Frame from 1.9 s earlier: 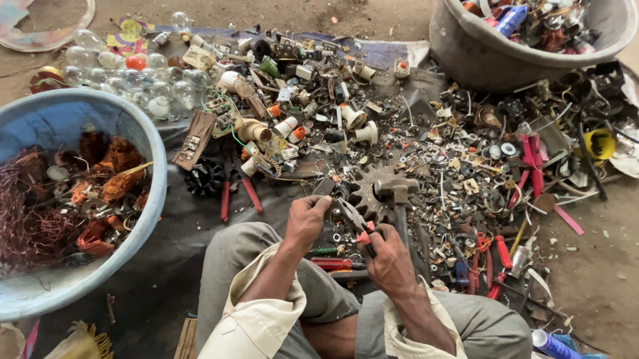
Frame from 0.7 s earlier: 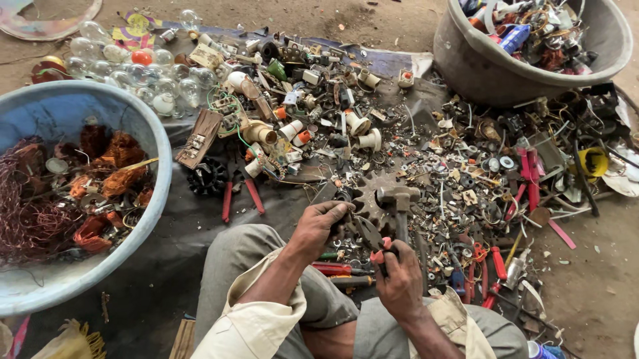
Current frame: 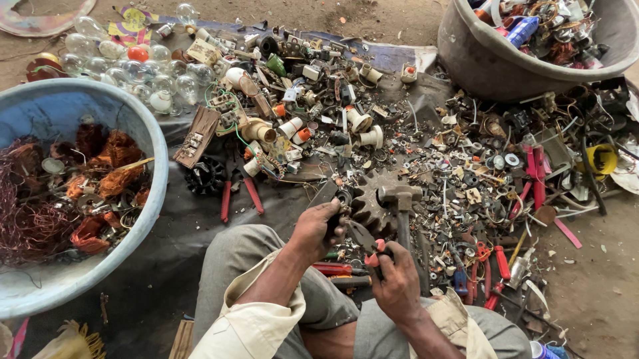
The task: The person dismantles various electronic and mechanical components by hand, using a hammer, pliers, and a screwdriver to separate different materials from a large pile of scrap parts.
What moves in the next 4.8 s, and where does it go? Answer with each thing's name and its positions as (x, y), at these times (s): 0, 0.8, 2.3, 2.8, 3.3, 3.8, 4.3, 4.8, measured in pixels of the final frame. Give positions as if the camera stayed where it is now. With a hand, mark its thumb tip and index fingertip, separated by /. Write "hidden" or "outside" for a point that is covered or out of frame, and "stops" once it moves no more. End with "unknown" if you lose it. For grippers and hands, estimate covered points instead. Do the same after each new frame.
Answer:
red-handled pliers: (373, 251) (380, 240) (380, 244) (375, 248) (371, 244) (369, 241) (365, 248) (367, 250)
left hand: (336, 198)/(342, 210) (192, 178)/(226, 162) (197, 189)/(205, 190) (197, 192)/(199, 189) (207, 206)/(200, 203) (203, 197)/(205, 200) (310, 206)/(316, 217) (319, 221)/(318, 217)

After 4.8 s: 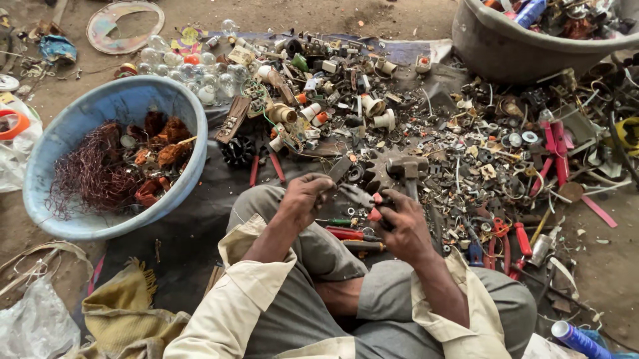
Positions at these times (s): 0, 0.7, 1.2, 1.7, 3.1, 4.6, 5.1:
red-handled pliers: (372, 206) (398, 197) (411, 191) (444, 195) (379, 212) (385, 204) (379, 204)
small switch part with metal contacts: hidden hidden hidden (413, 163) (361, 166) (365, 190) (361, 165)
left hand: (330, 182)/(329, 179) (311, 177)/(310, 171) (318, 181)/(321, 168) (410, 179)/(408, 182) (357, 170)/(356, 165) (363, 185)/(363, 192) (355, 164)/(362, 164)
right hand: (371, 226)/(376, 211) (385, 215)/(389, 204) (396, 207)/(401, 200) (434, 195)/(436, 190) (379, 234)/(370, 219) (379, 225)/(377, 213) (378, 221)/(375, 204)

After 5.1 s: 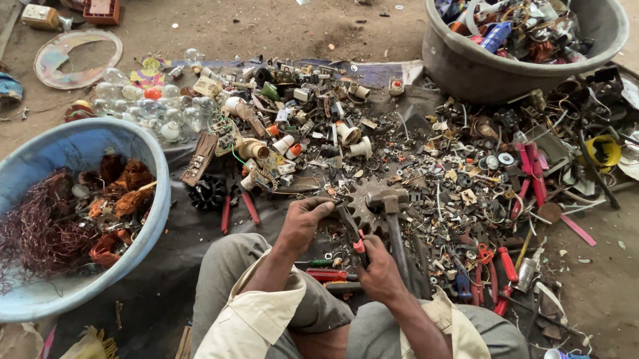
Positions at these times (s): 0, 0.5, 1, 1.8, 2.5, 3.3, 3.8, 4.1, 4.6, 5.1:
red-handled pliers: (357, 242) (365, 240) (372, 226) (382, 223) (382, 223) (377, 225) (363, 251) (354, 251) (353, 253) (381, 238)
small switch part with metal contacts: (336, 203) (330, 194) (356, 228) (362, 230) (364, 229) (360, 227) (333, 206) (328, 209) (327, 210) (314, 196)
left hand: (330, 203)/(337, 202) (326, 201)/(326, 192) (350, 230)/(354, 220) (353, 230)/(359, 225) (355, 233)/(360, 228) (355, 222)/(362, 228) (329, 194)/(338, 201) (330, 199)/(336, 205) (332, 201)/(333, 209) (310, 185)/(315, 188)
right hand: (357, 262)/(354, 243) (361, 258)/(361, 237) (358, 238)/(365, 225) (361, 239)/(365, 233) (367, 232)/(366, 231) (361, 237)/(363, 229) (359, 275)/(352, 254) (355, 275)/(346, 261) (348, 270)/(346, 265) (367, 248)/(375, 253)

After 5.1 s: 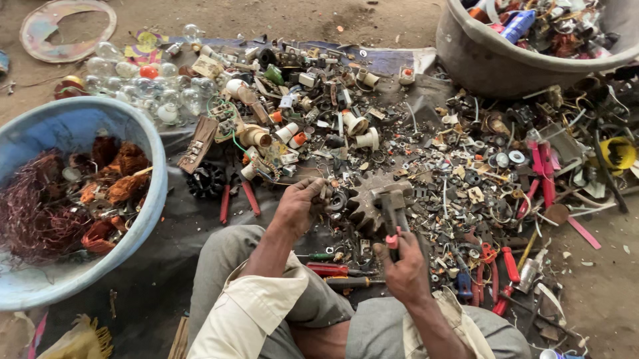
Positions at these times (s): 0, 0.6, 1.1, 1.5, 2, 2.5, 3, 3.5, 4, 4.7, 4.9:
red-handled pliers: (391, 237) (365, 242) (367, 237) (366, 235) (366, 239) (371, 234) (416, 256) (408, 249) (408, 248) (409, 247) (404, 247)
small switch part with metal contacts: (323, 190) (335, 190) (340, 193) (305, 192) (92, 180) hidden hidden hidden hidden hidden hidden
left hand: (319, 178)/(325, 182) (333, 186)/(337, 187) (333, 188)/(335, 186) (298, 194)/(300, 185) (82, 185)/(78, 183) (223, 216)/(219, 203) (316, 213)/(315, 210) (354, 238)/(338, 236) (347, 226)/(346, 226) (288, 210)/(290, 209) (261, 206)/(260, 203)
right hand: (377, 246)/(384, 252) (358, 260)/(359, 247) (360, 255)/(361, 247) (361, 255)/(363, 248) (362, 259)/(366, 253) (368, 252)/(376, 240) (405, 265)/(405, 268) (398, 254)/(395, 255) stops

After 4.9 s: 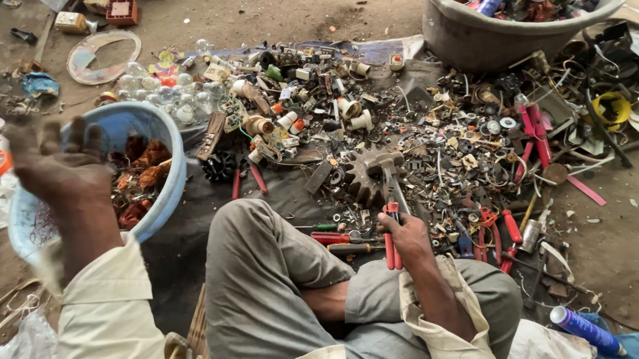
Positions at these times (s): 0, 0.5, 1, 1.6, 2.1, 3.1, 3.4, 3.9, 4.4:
red-handled pliers: (390, 210) (390, 209) (373, 204) (369, 212) (351, 222) (343, 228) (343, 222) (358, 206) (353, 205)
left hand: (262, 182)/(261, 182) (336, 175)/(332, 175) (335, 131)/(331, 132) (224, 173)/(216, 164) (324, 146)/(325, 137) (330, 130)/(336, 123) (331, 131)/(329, 133) (325, 164)/(328, 167) (327, 168)/(328, 170)
right hand: (381, 214)/(382, 221) (379, 215)/(381, 221) (364, 212)/(369, 215) (360, 219)/(366, 227) (344, 235)/(356, 238) (340, 240)/(351, 241) (340, 236)/(353, 238) (349, 219)/(351, 211) (345, 217)/(345, 208)

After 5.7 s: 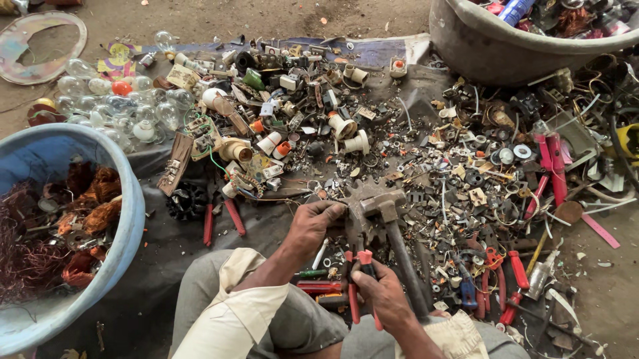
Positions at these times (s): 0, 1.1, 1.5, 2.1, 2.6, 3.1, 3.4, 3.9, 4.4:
red-handled pliers: (359, 259) (360, 252) (364, 253) (363, 251) (349, 263) (341, 275) (331, 279) (331, 286) (344, 264)
white bulb holder with brass socket: (342, 127) (342, 127) (342, 127) (342, 127) (343, 128) (343, 135) (318, 164) hidden hidden
left hand: (338, 206)/(347, 210) (342, 204)/(343, 199) (333, 203)/(341, 194) (372, 153)/(374, 158) (355, 120)/(352, 116) (357, 130)/(349, 126) (325, 158)/(327, 151) (349, 119)/(347, 119) (321, 148)/(322, 151)
right hand: (355, 273)/(348, 265) (358, 274)/(353, 264) (360, 274)/(355, 264) (360, 272)/(355, 265) (350, 287)/(349, 287) (341, 298)/(346, 293) (333, 304)/(341, 301) (333, 304)/(337, 296) (341, 286)/(348, 284)

